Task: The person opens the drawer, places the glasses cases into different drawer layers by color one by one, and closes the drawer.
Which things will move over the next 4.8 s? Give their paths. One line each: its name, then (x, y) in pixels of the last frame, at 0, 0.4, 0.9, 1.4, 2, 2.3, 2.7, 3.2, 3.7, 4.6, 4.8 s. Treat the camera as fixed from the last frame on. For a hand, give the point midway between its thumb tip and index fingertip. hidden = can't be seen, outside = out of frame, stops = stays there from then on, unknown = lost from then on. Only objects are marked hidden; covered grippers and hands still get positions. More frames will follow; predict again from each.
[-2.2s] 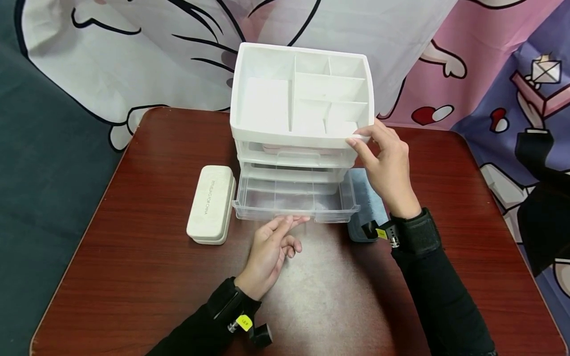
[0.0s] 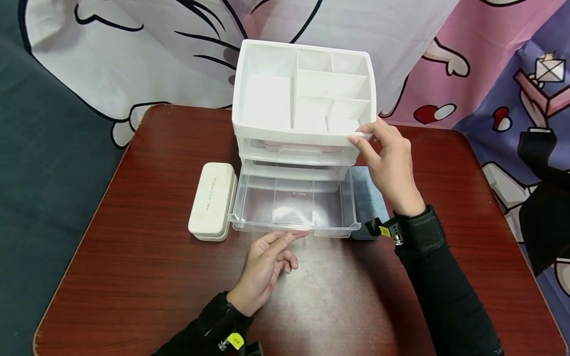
white glasses case: (213, 199) (213, 199) (213, 199) (213, 199) (213, 199) (213, 199) (213, 197) (214, 195) (197, 186) (257, 197) (271, 196)
left hand: (289, 234) (290, 242) (279, 249) (243, 245) (200, 205) (209, 199) (213, 197) (210, 197) (191, 194) (242, 208) (255, 207)

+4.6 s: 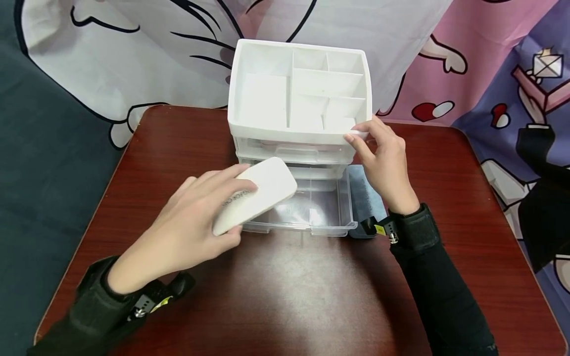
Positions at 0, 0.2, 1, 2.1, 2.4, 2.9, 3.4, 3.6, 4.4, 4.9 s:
white glasses case: (252, 196) (266, 195) (291, 184) (305, 182) (302, 180) (302, 180) (300, 180) (301, 180) (302, 175) (302, 170)
left hand: (237, 207) (250, 206) (285, 195) (297, 188) (292, 181) (287, 193) (289, 202) (289, 202) (306, 196) (302, 195)

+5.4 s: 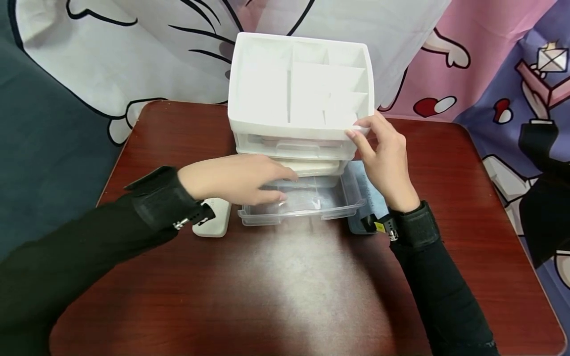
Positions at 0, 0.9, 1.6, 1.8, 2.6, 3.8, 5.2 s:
white glasses case: (215, 205) (215, 205) (215, 200) (216, 199) (212, 186) (259, 181) (310, 191)
left hand: (284, 189) (216, 180) (220, 186) (219, 188) (210, 179) (252, 182) (308, 195)

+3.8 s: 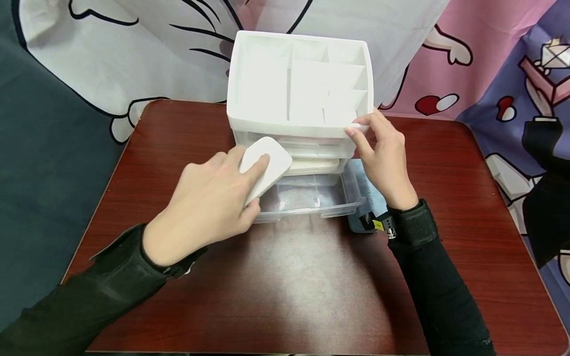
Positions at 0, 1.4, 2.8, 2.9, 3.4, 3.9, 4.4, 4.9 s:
white glasses case: (254, 177) (308, 188) (308, 186) (307, 186) (301, 181) stops
left hand: (250, 180) (307, 193) (303, 190) (301, 191) (264, 196) (238, 189) (235, 183) (233, 175)
right hand: (342, 129) (342, 128) (342, 128) (341, 128) (341, 128) (361, 130) (346, 184) (338, 181)

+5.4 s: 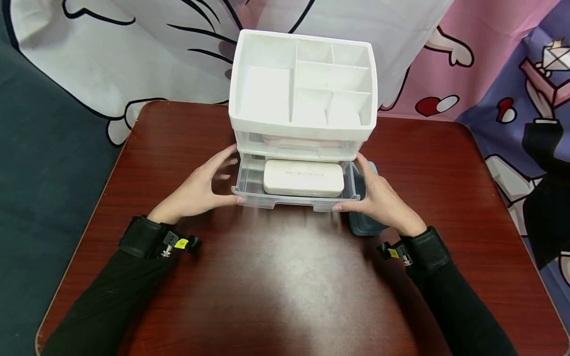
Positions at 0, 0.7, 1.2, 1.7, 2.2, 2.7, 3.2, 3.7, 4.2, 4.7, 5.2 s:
clear plastic drawer: (297, 184) (295, 173) (295, 164) stops
left hand: (235, 173) (238, 163) (237, 158) (237, 155) (236, 156) (236, 164) (246, 181) (270, 187) (278, 181) (279, 182) (281, 185)
right hand: (336, 177) (339, 170) (341, 164) (342, 161) (342, 161) (344, 159) (360, 131) (345, 132) stops

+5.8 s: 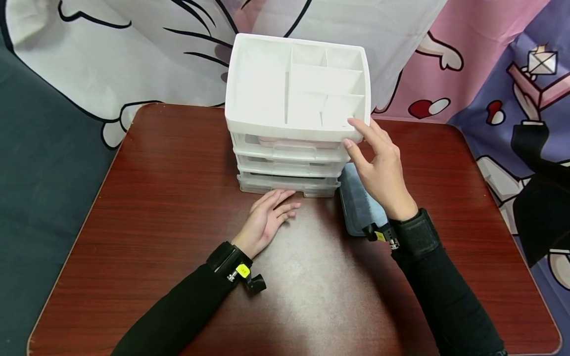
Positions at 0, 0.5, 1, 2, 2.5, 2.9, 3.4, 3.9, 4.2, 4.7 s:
clear plastic drawer: (289, 186) (289, 189) (287, 194) (289, 200) (288, 202) stops
left hand: (276, 191) (276, 196) (274, 205) (275, 221) (275, 228) (275, 232) (275, 235) (279, 238) (288, 240) (271, 209)
right hand: (340, 132) (339, 132) (339, 132) (340, 132) (339, 132) (340, 132) (340, 132) (347, 133) (359, 142) (352, 180)

